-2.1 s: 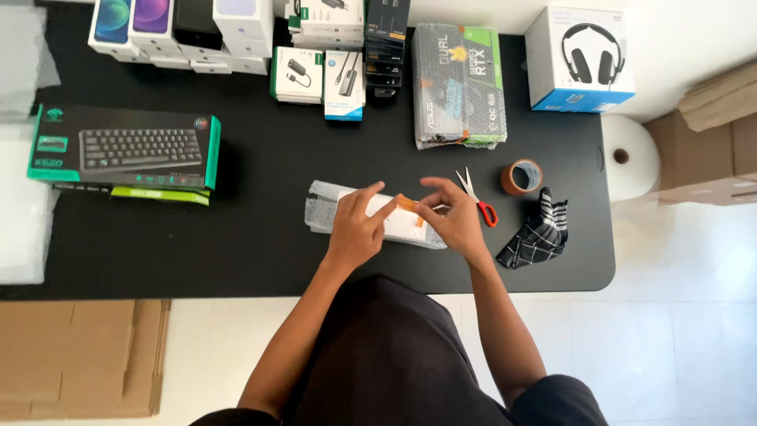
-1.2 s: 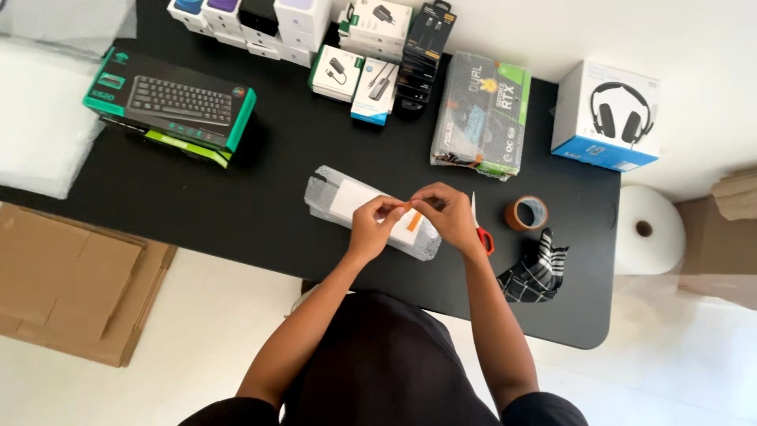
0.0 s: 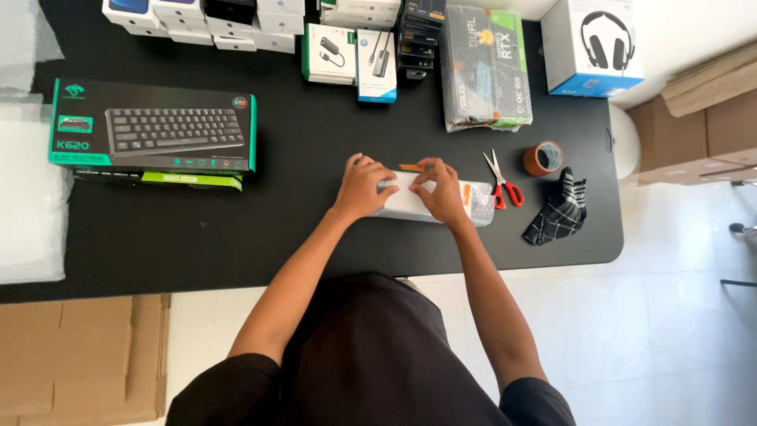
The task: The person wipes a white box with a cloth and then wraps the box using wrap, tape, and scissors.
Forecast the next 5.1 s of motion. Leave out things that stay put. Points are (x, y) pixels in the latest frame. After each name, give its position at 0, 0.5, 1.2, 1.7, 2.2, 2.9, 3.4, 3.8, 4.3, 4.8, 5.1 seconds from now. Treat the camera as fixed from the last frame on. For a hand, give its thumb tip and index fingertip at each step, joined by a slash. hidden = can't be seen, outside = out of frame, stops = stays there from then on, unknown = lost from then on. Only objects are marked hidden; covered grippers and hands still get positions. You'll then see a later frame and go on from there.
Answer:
white box in bubble wrap: (420, 198) (423, 200) (424, 198) (425, 198) (426, 197) (427, 195) (424, 195) (416, 197) (416, 199) (453, 180) (439, 181)
short strip of brown tape: (409, 167) (410, 182) (396, 185) (394, 184) (393, 183) (393, 183) (393, 182) (383, 183) (383, 186) hidden hidden
left hand: (395, 188)/(392, 181) (391, 183)/(393, 181) (387, 181)/(388, 166) (387, 178)/(387, 162) (388, 188)/(386, 157) (408, 194)/(410, 175) (435, 223)/(437, 183) (436, 226)/(438, 178) (442, 236)/(451, 177) (452, 211)/(438, 150) (441, 187)/(409, 143)
right hand: (410, 190)/(419, 166) (416, 179)/(417, 173) (397, 189)/(397, 177) (394, 189)/(396, 175) (398, 175)/(392, 160) (421, 221)/(437, 184) (431, 230)/(453, 181) (478, 186)/(475, 194) (474, 193)/(470, 200) (482, 214)/(485, 193) (447, 199)/(454, 174)

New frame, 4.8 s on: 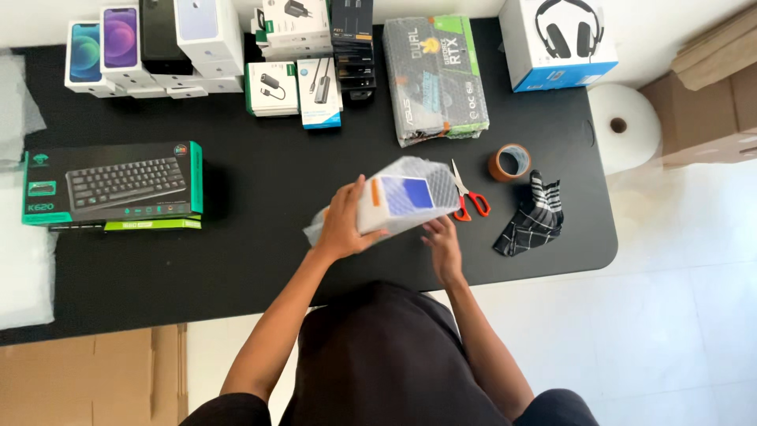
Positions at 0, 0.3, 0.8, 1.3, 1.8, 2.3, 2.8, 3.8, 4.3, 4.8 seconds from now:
white box in bubble wrap: (384, 204) (377, 204) (360, 211) (363, 211) (362, 194) (365, 179) (358, 182) stops
left hand: (387, 234)/(362, 176) (370, 212)/(339, 170) (326, 199)/(313, 200) (328, 231)/(337, 230) (318, 199)/(325, 190) (337, 208)/(329, 194) (337, 207)/(324, 194) (342, 194)/(333, 189) (335, 186)/(329, 181) (330, 177)/(326, 171)
right hand: (431, 232)/(439, 208) (385, 222)/(398, 193) (367, 211)/(381, 202) (398, 219)/(392, 220) (412, 187)/(395, 182) (420, 177)/(402, 195) (402, 196)/(395, 177) (382, 189)/(388, 189) (384, 183)/(394, 181) (386, 179)/(391, 178)

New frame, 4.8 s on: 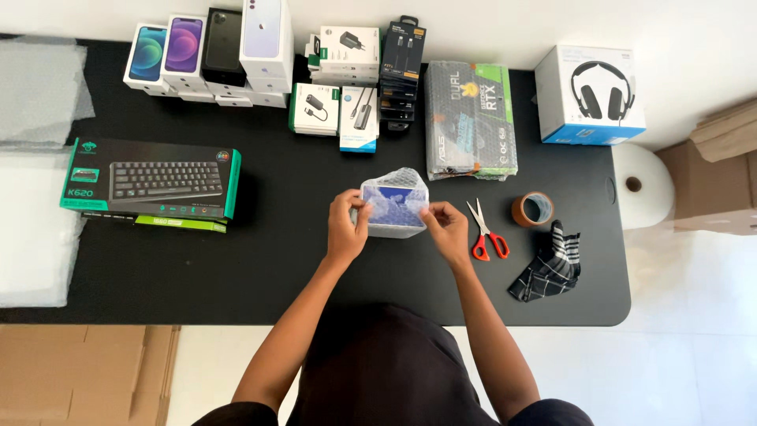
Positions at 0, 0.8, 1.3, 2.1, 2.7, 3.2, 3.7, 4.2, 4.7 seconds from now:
white box in bubble wrap: (394, 206) (391, 209) (391, 212) (393, 210) (359, 215) (364, 227) stops
left hand: (368, 203)/(364, 196) (369, 215)/(380, 182) (369, 207)/(382, 197) (378, 235)/(348, 174) (379, 231)/(385, 221) (386, 259)/(391, 244) (317, 242)/(312, 240) (300, 259)/(298, 238) (441, 284)/(449, 282)
right hand: (419, 211)/(424, 211) (416, 218)/(413, 180) (417, 212)/(412, 195) (418, 210)/(431, 194) (440, 227)/(431, 226) (409, 239)/(429, 237) (356, 258)/(359, 224) (359, 257)/(363, 223) (524, 239)/(528, 222)

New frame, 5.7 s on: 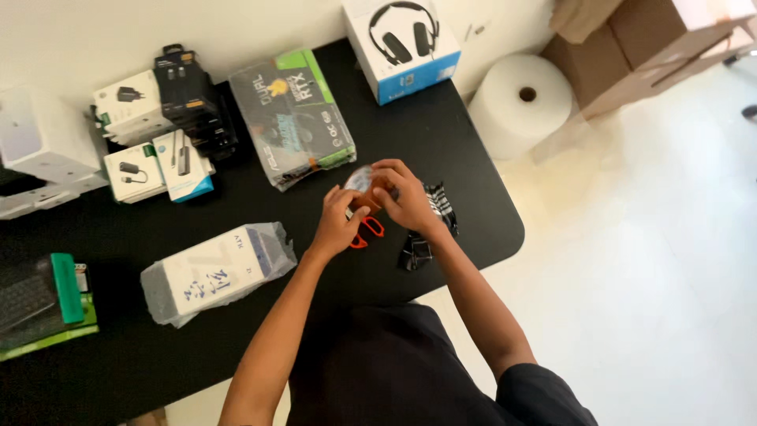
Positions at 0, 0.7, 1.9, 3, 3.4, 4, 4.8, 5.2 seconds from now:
roll of brown tape: (367, 187) (193, 241) (46, 283) (147, 295) (126, 298) (114, 298) (110, 297) (108, 296)
left hand: (373, 208)/(366, 199) (224, 249)/(220, 245) (121, 293)/(121, 287) (178, 284)/(160, 251) (85, 270)/(158, 255) (32, 271)/(130, 255) (41, 280)/(122, 256) (30, 284)/(110, 258)
right hand: (374, 189)/(369, 178) (210, 241)/(210, 235) (96, 291)/(88, 280) (194, 276)/(161, 250) (192, 291)/(182, 267) (198, 285)/(193, 269) (190, 284)/(182, 265) (188, 280)/(178, 259)

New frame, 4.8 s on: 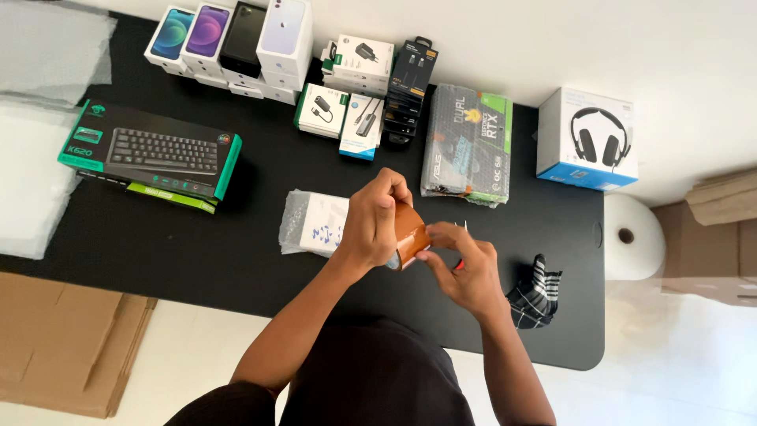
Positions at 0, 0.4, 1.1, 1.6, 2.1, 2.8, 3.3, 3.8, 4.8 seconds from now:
roll of brown tape: (402, 234) (394, 231) (404, 224) (413, 226) (416, 223) (420, 233) (419, 233) (423, 231) (417, 229)
left hand: (382, 194)/(406, 204) (372, 192)/(394, 199) (385, 185)/(404, 191) (397, 191)/(413, 189) (403, 200)/(416, 191) (427, 191)/(431, 189) (426, 191)/(429, 187) (422, 183)/(431, 185) (385, 167)/(416, 180)
right hand: (418, 252)/(427, 235) (410, 246)/(418, 227) (425, 236)/(429, 217) (438, 235)/(439, 230) (442, 234)/(435, 232) (443, 235)/(443, 233) (447, 237)/(444, 235) (445, 231)/(448, 231) (442, 218)/(438, 221)

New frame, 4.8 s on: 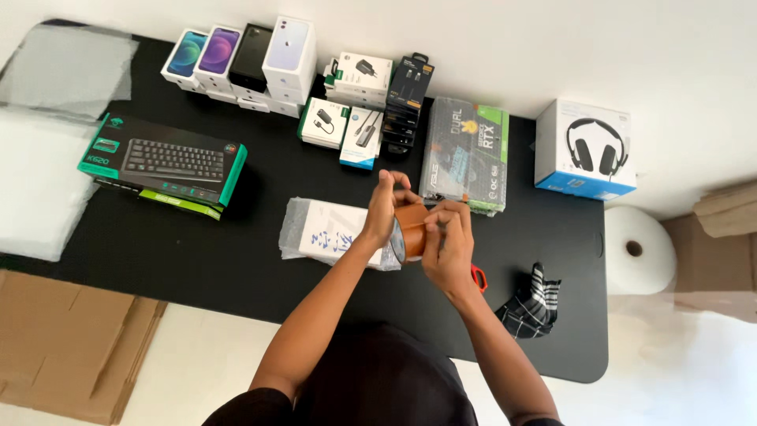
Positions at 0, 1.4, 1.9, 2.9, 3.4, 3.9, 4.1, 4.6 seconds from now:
roll of brown tape: (409, 232) (413, 230) (387, 208) (383, 230) (379, 224) stops
red-handled scissors: (473, 271) (473, 271) (464, 258) (432, 265) (371, 276) (364, 267) (361, 262) (360, 268)
left hand: (379, 173)/(410, 186) (395, 221)/(396, 222) (353, 212)/(370, 217) (360, 219)/(360, 221) (351, 226)/(353, 228) (352, 227)/(354, 227) (357, 225)/(352, 226) (378, 228)/(350, 228)
right hand: (432, 220)/(428, 223) (409, 235)/(409, 224) (462, 261)/(472, 258) (423, 284)/(428, 274) (373, 290)/(366, 296) (367, 276)/(357, 284) (364, 270)/(355, 278) (357, 266)/(351, 275)

